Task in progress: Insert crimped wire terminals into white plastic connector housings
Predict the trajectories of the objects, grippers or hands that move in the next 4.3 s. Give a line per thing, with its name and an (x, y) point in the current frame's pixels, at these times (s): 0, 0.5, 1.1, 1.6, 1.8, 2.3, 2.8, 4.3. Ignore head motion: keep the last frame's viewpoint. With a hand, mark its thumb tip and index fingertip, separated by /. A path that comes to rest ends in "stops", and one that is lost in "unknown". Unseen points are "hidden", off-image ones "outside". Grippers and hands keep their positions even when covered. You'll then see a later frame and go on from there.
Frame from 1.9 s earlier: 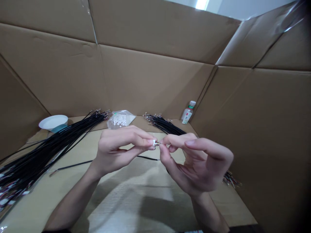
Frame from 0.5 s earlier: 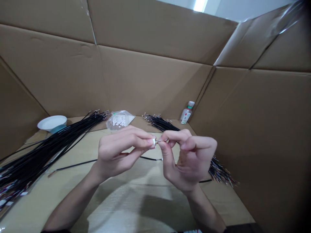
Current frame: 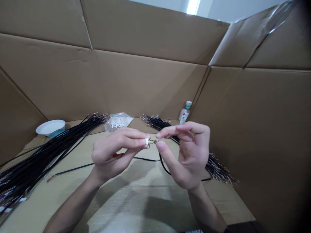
black cable with crimped wires: (166, 170) (167, 172) (168, 173) (169, 179) (169, 179) (169, 178) (170, 177) (196, 175)
white plastic connector housing: (147, 141) (146, 140) (147, 139) (147, 138) (146, 137) (146, 136) (147, 134) (144, 132)
left hand: (146, 144)/(149, 146) (146, 145)/(148, 142) (149, 149)/(150, 141) (149, 148)/(149, 139) (150, 146)/(150, 138) (148, 145)/(147, 136) (149, 143)/(143, 138) (146, 143)/(145, 145)
right hand: (160, 143)/(175, 131) (148, 146)/(149, 146) (149, 144)/(150, 145) (150, 143)/(149, 143) (151, 141)/(148, 143) (152, 139)/(148, 143) (153, 138)/(152, 140) (150, 139)/(149, 137)

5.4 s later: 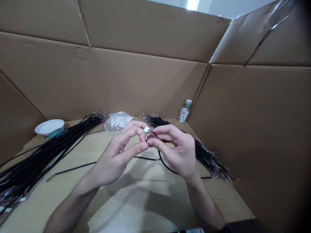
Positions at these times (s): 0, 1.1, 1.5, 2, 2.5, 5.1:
black cable with crimped wires: (169, 169) (169, 185) (169, 185) (176, 179) (198, 171) (168, 177)
black cable with white connector: (92, 163) (92, 163) (92, 163) (92, 163) (105, 160) (107, 173)
white plastic connector housing: (146, 129) (143, 144) (144, 146) (166, 126) (211, 109) (171, 124)
left hand: (147, 141)/(144, 147) (150, 153)/(137, 146) (148, 154)/(139, 148) (159, 145)/(156, 144) (163, 156)/(160, 156) (133, 140)/(134, 122)
right hand: (147, 141)/(151, 134) (145, 158)/(151, 146) (145, 162)/(151, 147) (165, 138)/(170, 133) (221, 114)/(201, 117) (163, 134)/(165, 129)

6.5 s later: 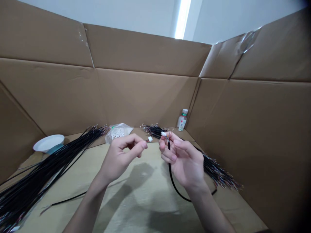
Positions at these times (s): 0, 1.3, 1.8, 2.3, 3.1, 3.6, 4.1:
black cable with crimped wires: (178, 192) (172, 190) (172, 190) (172, 191) (175, 192) stops
white plastic connector housing: (164, 134) (158, 149) (156, 152) stops
left hand: (146, 143)/(146, 153) (147, 154)/(150, 161) (147, 154)/(151, 159) (147, 151)/(149, 159) (150, 153)/(152, 161) stops
right hand: (174, 138)/(166, 138) (162, 147)/(163, 151) (161, 150)/(162, 155) (159, 153)/(160, 158) (161, 151)/(162, 156) stops

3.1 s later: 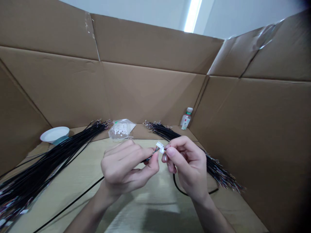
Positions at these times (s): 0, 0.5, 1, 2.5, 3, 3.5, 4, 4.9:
black cable with crimped wires: (179, 190) (180, 190) (180, 190) (180, 190) (178, 190) (177, 189) (173, 186) (172, 187)
black cable with white connector: (90, 188) (90, 188) (90, 188) (74, 215) (119, 188) (114, 193) stops
white plastic connector housing: (162, 150) (162, 151) (161, 150) (162, 148) (160, 147) (155, 149) stops
left hand: (154, 149)/(156, 157) (154, 149)/(156, 157) (155, 149)/(158, 158) (152, 144)/(154, 149) (155, 150)/(149, 155) (149, 137)/(155, 131) (149, 147)/(153, 149) (155, 145)/(154, 148)
right hand: (166, 147)/(167, 153) (166, 148)/(167, 154) (166, 148)/(167, 153) (166, 146)/(167, 151) (164, 145)/(165, 151) (159, 147)/(160, 153) (156, 150)/(155, 155) (162, 149)/(165, 158)

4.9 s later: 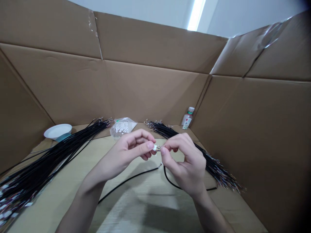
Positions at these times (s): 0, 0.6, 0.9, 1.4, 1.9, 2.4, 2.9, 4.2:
black cable with crimped wires: (173, 184) (174, 187) (175, 187) (176, 185) (175, 182) (172, 182) (172, 183) (186, 183)
black cable with white connector: (116, 188) (116, 188) (116, 188) (116, 188) (116, 188) (116, 188) hidden (129, 182)
white plastic connector housing: (155, 148) (159, 153) (162, 153) (163, 153) (161, 151) (159, 154) (159, 154) (176, 132)
left hand: (156, 143)/(155, 146) (163, 149)/(153, 137) (166, 150)/(154, 137) (165, 149)/(148, 138) (163, 145)/(147, 136) (159, 150)/(145, 139) (159, 150)/(144, 139) (166, 150)/(162, 153)
right hand: (163, 147)/(166, 155) (167, 155)/(171, 162) (170, 155)/(174, 163) (170, 155)/(174, 163) (168, 150)/(169, 159) (163, 154)/(162, 161) (164, 154)/(162, 158) (175, 138)/(176, 136)

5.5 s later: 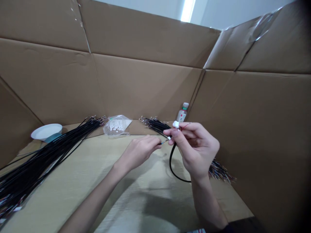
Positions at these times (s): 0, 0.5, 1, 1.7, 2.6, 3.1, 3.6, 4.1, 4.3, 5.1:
black cable with crimped wires: (177, 177) (170, 171) (165, 171) (166, 186) (178, 187) (180, 187) (177, 184) (192, 175) (193, 170) (193, 176)
black cable with white connector: (161, 143) (121, 197) (124, 196) (118, 198) stops
white plastic connector housing: (176, 124) (156, 134) (151, 135) (144, 132) (140, 137) (139, 138) (136, 149) (135, 166) (137, 162) (142, 152)
left hand: (160, 146)/(159, 148) (152, 137)/(153, 140) (148, 143)/(151, 146) (140, 137)/(142, 143) (137, 145)/(138, 149) (134, 145)/(138, 146) (134, 141)/(134, 147) (139, 150)/(136, 160) (138, 150)/(137, 161) (143, 145)/(142, 154)
right hand: (172, 130)/(175, 127) (161, 138)/(159, 136) (155, 140)/(153, 138) (147, 143)/(150, 143) (148, 142)/(149, 154) (146, 143)/(147, 152) (141, 145)/(139, 145) (144, 154)/(139, 161) (149, 153)/(141, 161) (145, 152)/(144, 149)

